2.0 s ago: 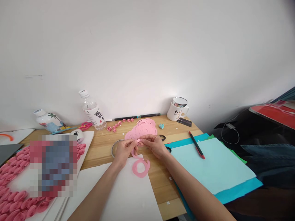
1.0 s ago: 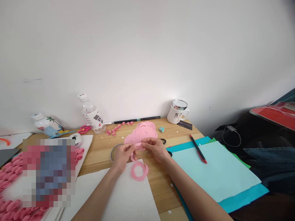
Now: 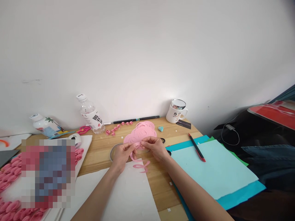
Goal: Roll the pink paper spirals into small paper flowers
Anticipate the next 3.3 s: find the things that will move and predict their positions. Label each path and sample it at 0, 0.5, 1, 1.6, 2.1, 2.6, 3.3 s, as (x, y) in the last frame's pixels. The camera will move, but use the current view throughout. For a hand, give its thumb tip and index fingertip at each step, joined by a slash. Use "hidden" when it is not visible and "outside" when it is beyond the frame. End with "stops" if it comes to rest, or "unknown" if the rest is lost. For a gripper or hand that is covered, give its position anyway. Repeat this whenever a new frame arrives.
pink paper spiral strip: (139, 160) (139, 153) stops

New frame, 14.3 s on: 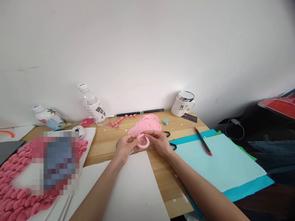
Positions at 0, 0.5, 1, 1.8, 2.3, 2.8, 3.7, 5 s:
right hand: (146, 135)/(143, 133) (146, 138)/(145, 135) (145, 140)/(145, 138) (144, 139)/(144, 138) (144, 139)/(141, 136) (143, 142)/(145, 139) (143, 142)/(145, 139) (142, 144)/(143, 140)

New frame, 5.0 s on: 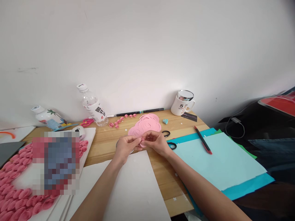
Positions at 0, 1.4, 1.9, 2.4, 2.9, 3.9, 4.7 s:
right hand: (142, 143)/(143, 139) (144, 137)/(145, 137) stops

